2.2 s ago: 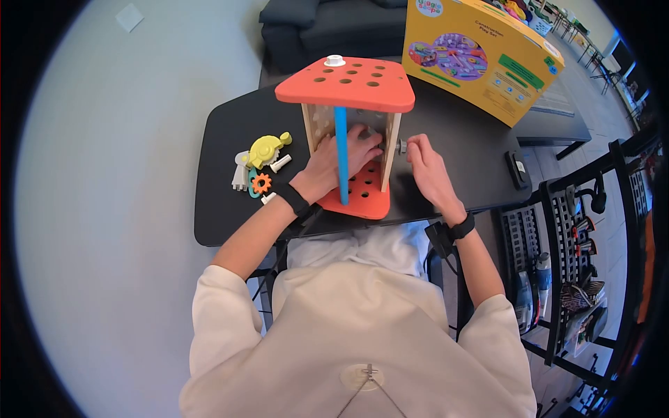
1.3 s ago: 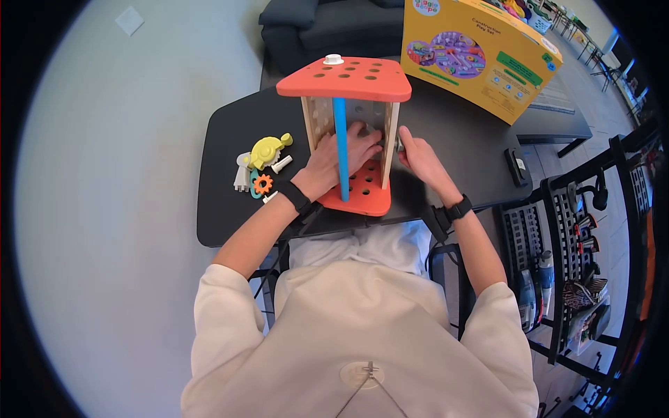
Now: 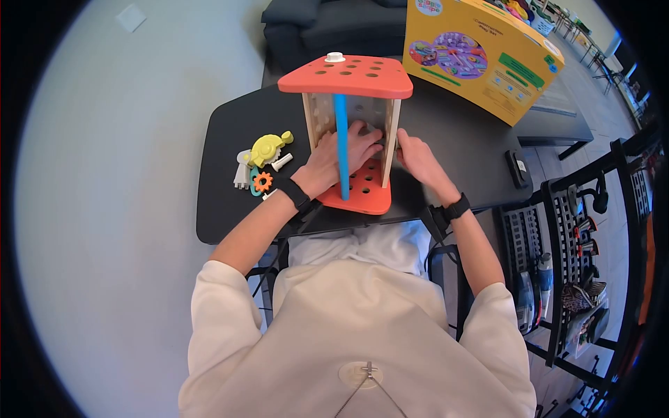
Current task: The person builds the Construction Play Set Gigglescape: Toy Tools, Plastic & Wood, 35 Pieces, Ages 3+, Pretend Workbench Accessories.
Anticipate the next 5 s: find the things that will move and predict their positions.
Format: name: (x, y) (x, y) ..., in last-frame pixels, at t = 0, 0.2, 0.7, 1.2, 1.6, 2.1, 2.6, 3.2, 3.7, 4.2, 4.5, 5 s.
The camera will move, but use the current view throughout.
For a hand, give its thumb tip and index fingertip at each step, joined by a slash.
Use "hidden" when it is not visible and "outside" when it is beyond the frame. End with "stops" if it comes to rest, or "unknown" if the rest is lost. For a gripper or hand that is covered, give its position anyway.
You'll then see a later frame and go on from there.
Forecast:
wooden toy workbench: (350, 132) (352, 132) (351, 132) (349, 132) (349, 133) (349, 131) (348, 132) (349, 134) (351, 134) (348, 133) (352, 118) (359, 116)
gray toy bolt: (397, 145) (397, 145) (396, 145) (396, 145) hidden hidden hidden hidden hidden hidden (404, 124) hidden
left hand: (377, 146)/(377, 132) (374, 145)/(377, 131) (373, 146)/(377, 130) (373, 146)/(379, 129) (375, 147)/(374, 134) (374, 147)/(374, 133) (375, 147)/(373, 134) (374, 149)/(374, 135) (373, 150)/(372, 138) (360, 150)/(363, 136) (303, 159)/(316, 141) (260, 189)/(257, 170)
right hand: (395, 132)/(399, 142) (398, 136)/(400, 148) (395, 133)/(397, 144) (397, 136)/(398, 140) (394, 125)/(392, 146) (390, 130)/(395, 135) (395, 132)/(393, 145) (390, 136)/(393, 152) (390, 136)/(394, 158) (369, 156)/(376, 117) (374, 144)/(395, 91) (371, 150)/(369, 105)

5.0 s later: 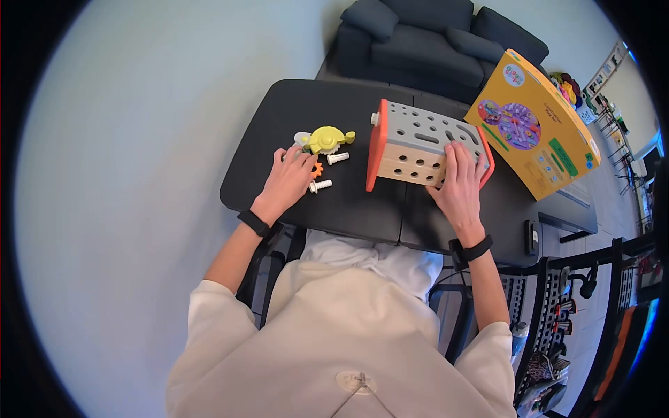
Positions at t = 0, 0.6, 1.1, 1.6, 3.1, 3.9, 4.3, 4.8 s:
wooden toy workbench: (426, 146) (413, 150) stops
orange toy gear: (316, 169) (316, 170) (356, 206) (392, 183) (389, 186) (401, 185) (401, 186) (396, 188)
white toy bolt: (338, 158) (338, 158) (338, 158) (340, 157) (386, 189) (398, 189) stops
left hand: (309, 175)/(314, 156) (312, 178)/(315, 149) (351, 219)/(353, 180) (319, 166)/(335, 154) (379, 195)/(376, 192) (389, 193)/(384, 184) (388, 194)/(388, 186) (389, 190)/(392, 169)
right hand: (428, 180)/(448, 142) (408, 189)/(422, 153) (362, 206)/(364, 205) (398, 187)/(403, 186) (395, 193)/(397, 190) (405, 190)/(407, 188) stops

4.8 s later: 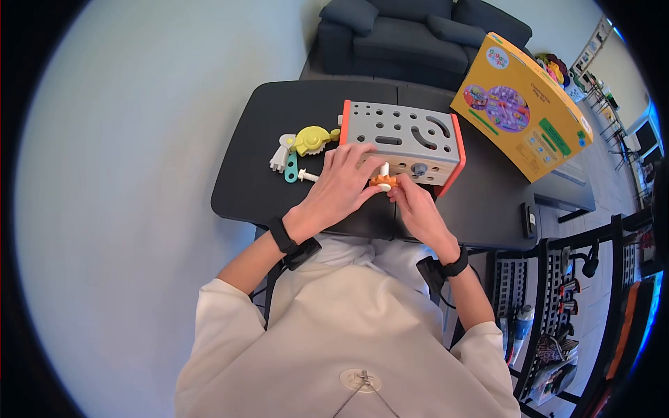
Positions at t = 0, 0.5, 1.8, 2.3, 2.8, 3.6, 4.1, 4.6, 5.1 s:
orange toy gear: (385, 182) (385, 171) stops
white toy bolt: (307, 176) (307, 176) (307, 176) (307, 176) (307, 176) (414, 134) (453, 145) stops
left hand: (377, 185)/(379, 164) (381, 173)/(384, 139) (384, 170)/(387, 141) (380, 169)/(385, 139) (299, 159)/(301, 152) (407, 132)/(389, 121) (461, 137)/(425, 127) (465, 134)/(443, 124) (460, 146)/(440, 128)
right hand: (394, 185)/(395, 183) (388, 184)/(397, 170) (391, 174)/(404, 168) (393, 174)/(404, 168) (394, 174)/(408, 170) (463, 128)/(461, 123) (469, 127)/(464, 124) (470, 127)/(464, 127) (467, 133)/(457, 128)

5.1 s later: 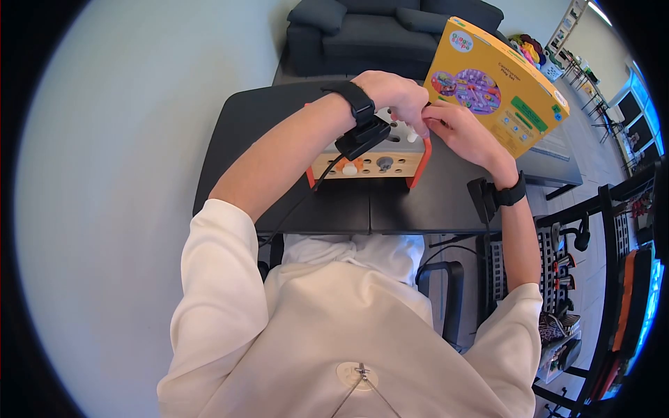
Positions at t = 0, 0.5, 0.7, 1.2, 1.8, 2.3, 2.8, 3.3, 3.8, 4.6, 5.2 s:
left hand: (425, 133)/(405, 118) (408, 134)/(422, 113) (405, 139)/(417, 105) (392, 131)/(401, 87) (416, 152)/(404, 104) (419, 153)/(402, 107) (413, 151)/(404, 105) (410, 149)/(404, 104) (408, 150)/(402, 99) (405, 148)/(405, 99) (405, 149)/(402, 94)
right hand: (430, 120)/(420, 116) (420, 126)/(420, 121) (411, 121)/(421, 119) (417, 125)/(419, 121) (415, 126)/(426, 120) (410, 136)/(429, 136) (414, 139)/(416, 132) (416, 143)/(419, 128) (411, 138)/(426, 135) (411, 139)/(421, 133) (409, 139)/(414, 128)

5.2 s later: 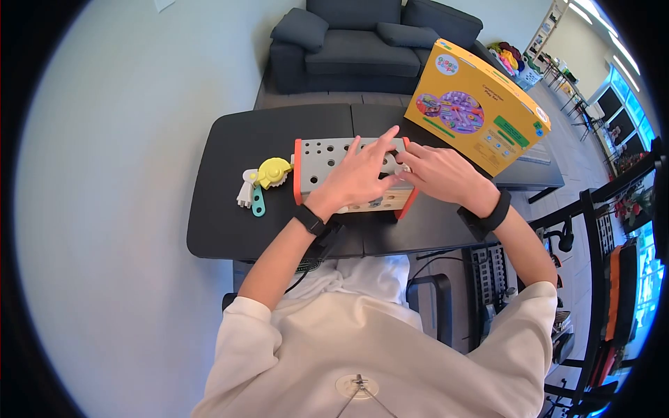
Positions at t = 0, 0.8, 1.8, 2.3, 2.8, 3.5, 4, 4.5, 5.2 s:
teal three-hole strip: (257, 201) (257, 201) (257, 201) (257, 201) (257, 201) (257, 201) (276, 213) (299, 176) (312, 181)
left hand: (396, 178)/(393, 125) (397, 179)/(396, 127) (394, 181)/(396, 126) (384, 168)/(391, 141) (381, 164)/(388, 145) (262, 228)/(254, 212) (275, 230)/(270, 222) (288, 194)/(281, 172) (256, 197)/(239, 176)
right hand: (401, 170)/(405, 160) (401, 171)/(412, 165) (406, 174)/(418, 168) (395, 168)/(414, 174) (395, 165)/(412, 174) (396, 163)/(414, 171) (395, 161)/(406, 166) (351, 186)/(347, 162) (329, 194)/(330, 175)

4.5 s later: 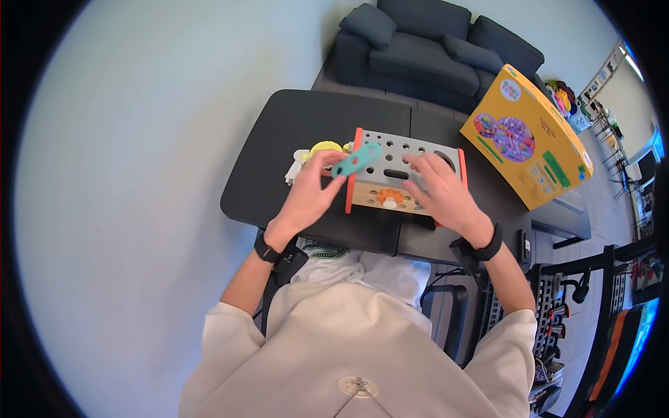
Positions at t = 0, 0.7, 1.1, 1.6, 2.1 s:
teal three-hole strip: (356, 160) (368, 168) stops
yellow toy circular saw: (323, 152) (323, 156) (324, 145) (379, 98) (379, 121)
left hand: (342, 175)/(342, 152) (304, 172)/(292, 148) (299, 158)/(289, 140) (366, 118)/(366, 97) (376, 128)/(377, 111)
right hand: (407, 182)/(408, 158) (382, 184)/(387, 166) (383, 184)/(390, 167) (403, 138)/(404, 117) (400, 126)/(387, 97)

